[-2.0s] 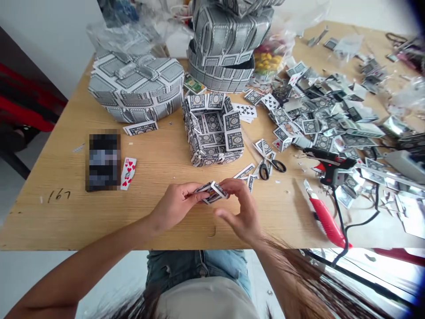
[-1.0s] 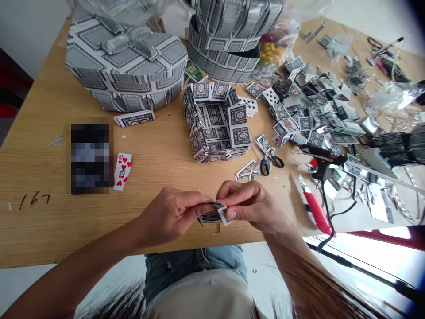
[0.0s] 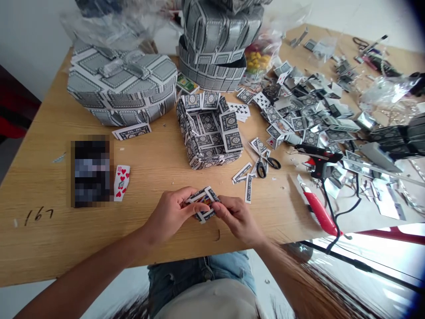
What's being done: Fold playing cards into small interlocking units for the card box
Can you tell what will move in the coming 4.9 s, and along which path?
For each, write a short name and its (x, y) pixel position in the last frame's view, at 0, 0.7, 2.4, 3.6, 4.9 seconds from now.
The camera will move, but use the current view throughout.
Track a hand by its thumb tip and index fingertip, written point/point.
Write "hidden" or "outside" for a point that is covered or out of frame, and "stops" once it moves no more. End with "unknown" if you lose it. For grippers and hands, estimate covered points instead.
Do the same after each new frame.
small folded card unit: (203, 205) (194, 209) (182, 187) hidden hidden
left hand: (209, 205)/(204, 204) (203, 196)/(197, 200) (187, 178)/(183, 174) (212, 161)/(209, 163) (213, 161)/(210, 163)
right hand: (211, 205)/(221, 220) (205, 202)/(208, 220) (264, 163)/(267, 146) (221, 162)/(219, 161) (231, 118)/(227, 106)

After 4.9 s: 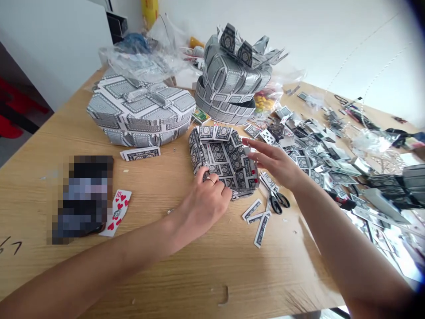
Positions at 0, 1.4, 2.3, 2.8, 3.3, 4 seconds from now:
open square card box: (223, 162) (222, 163) (225, 167) (226, 168) (240, 172) (221, 169)
left hand: (225, 197)/(221, 198) (232, 199)/(224, 199) (220, 168)/(208, 177) (217, 165)/(207, 176) (220, 149)/(227, 146) (209, 134)/(207, 131)
right hand: (247, 153)/(241, 140) (250, 175)/(248, 174) (242, 155)/(238, 155) (236, 135)/(236, 141) unknown

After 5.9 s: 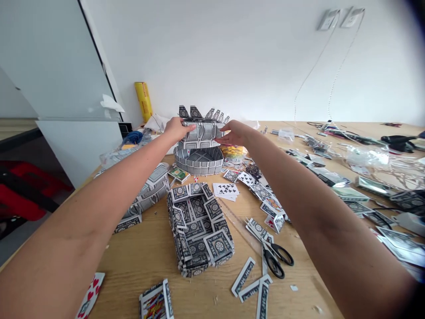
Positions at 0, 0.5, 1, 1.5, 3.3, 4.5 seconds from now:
small folded card unit: (156, 302) (156, 302) (156, 302) (156, 302) (169, 316) (156, 284)
grey card basket with winged top: (200, 132) (201, 143) stops
bunch of cut card strips: (253, 286) (253, 286) (253, 286) (253, 286) (253, 286) (256, 297)
left hand: (195, 127)/(186, 122) (187, 156)/(176, 138) (187, 193)/(184, 188) (186, 195)/(196, 185) outside/(174, 304) (161, 303)/(157, 254)
right hand: (220, 133)/(217, 131) (219, 161)/(215, 155) (210, 194)/(209, 195) (208, 195)/(209, 196) unknown

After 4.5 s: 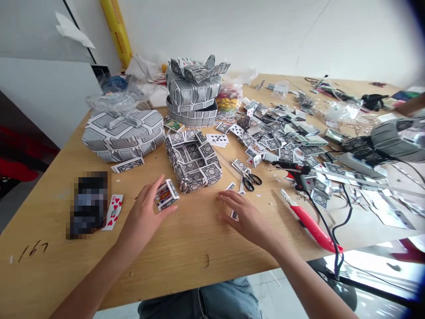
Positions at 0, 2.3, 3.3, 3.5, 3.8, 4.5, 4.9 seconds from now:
small folded card unit: (166, 194) (151, 189) stops
eight of clubs card: hidden hidden (187, 226) (187, 226) (187, 226) (188, 226) (186, 257)
nine of clubs card: hidden hidden (204, 221) (204, 221) (204, 221) (209, 213) (216, 217)
black-handled scissors: (246, 177) (252, 167) stops
bunch of cut card strips: (234, 199) (238, 180) (247, 183) stops
left hand: (172, 202)/(165, 174) (161, 310)/(188, 292) (200, 187)/(196, 187) (202, 188)/(199, 185) (200, 191)/(198, 186) (202, 257)/(194, 224) (186, 295)/(196, 278)
right hand: (218, 214)/(213, 198) (243, 194)/(239, 192) (197, 195)/(203, 192) (197, 193)/(203, 192) (195, 192)/(202, 190) (210, 230)/(207, 212) (228, 232)/(221, 226)

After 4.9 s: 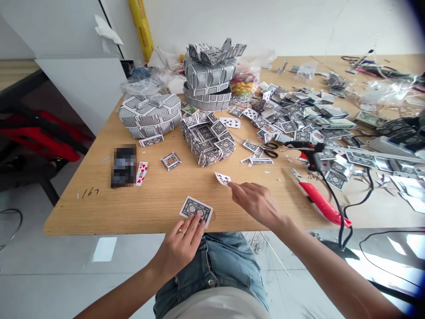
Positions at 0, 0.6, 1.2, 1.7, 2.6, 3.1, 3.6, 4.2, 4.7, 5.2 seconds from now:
eight of clubs card: (197, 212) (212, 191) (216, 194) (218, 189) (222, 186) stops
nine of clubs card: (224, 180) (241, 194) (225, 191) (219, 189) (224, 184) stops
left hand: (196, 233)/(205, 223) (209, 178)/(204, 182) (224, 184)/(222, 183) (222, 183)/(218, 170) (216, 188)/(221, 189) (213, 189)/(219, 188) (214, 188)/(219, 187) (212, 189)/(218, 188) (216, 195)/(219, 191) (214, 191)/(216, 194)
right hand: (234, 192)/(227, 188) (260, 197)/(254, 202) (238, 188)/(234, 199) (226, 186)/(225, 180) (229, 180)/(223, 172) (230, 180)/(226, 180) (233, 188)/(227, 182) (230, 193)/(228, 198) (231, 197)/(226, 192) (231, 195)/(227, 195)

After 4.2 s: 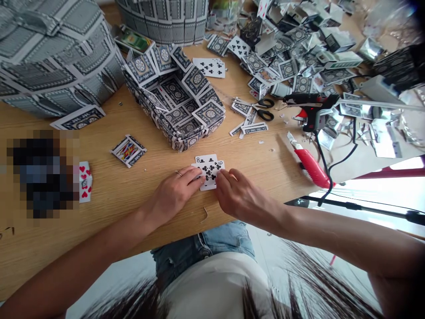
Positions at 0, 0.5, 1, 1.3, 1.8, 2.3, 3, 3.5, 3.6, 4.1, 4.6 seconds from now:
eight of clubs card: (207, 172) (207, 171) (207, 170) (207, 169) (207, 169) (208, 168) (210, 168) (211, 168) (216, 169) (221, 171) (225, 175)
nine of clubs card: (209, 173) (208, 174) (209, 174) (209, 172) (209, 172) (209, 170) (210, 174) (210, 173) (211, 173) (216, 171) (219, 175)
left hand: (197, 184)/(204, 179) (204, 192)/(207, 184) (201, 187)/(203, 189) (201, 183)/(201, 188) (200, 182)/(198, 187) (197, 182)/(199, 180) (207, 184)/(196, 171) (205, 180)/(200, 161) (208, 177)/(197, 154) (212, 173)/(207, 172) (215, 175)/(211, 170)
right hand: (222, 186)/(218, 189) (223, 191)/(216, 183) (223, 186)/(217, 185) (219, 183)/(215, 184) (216, 180)/(221, 180) (218, 175)/(228, 176) (215, 168)/(213, 156) (217, 168)/(217, 159) (218, 171)/(223, 161) (220, 178)/(221, 164) (223, 161)/(225, 169)

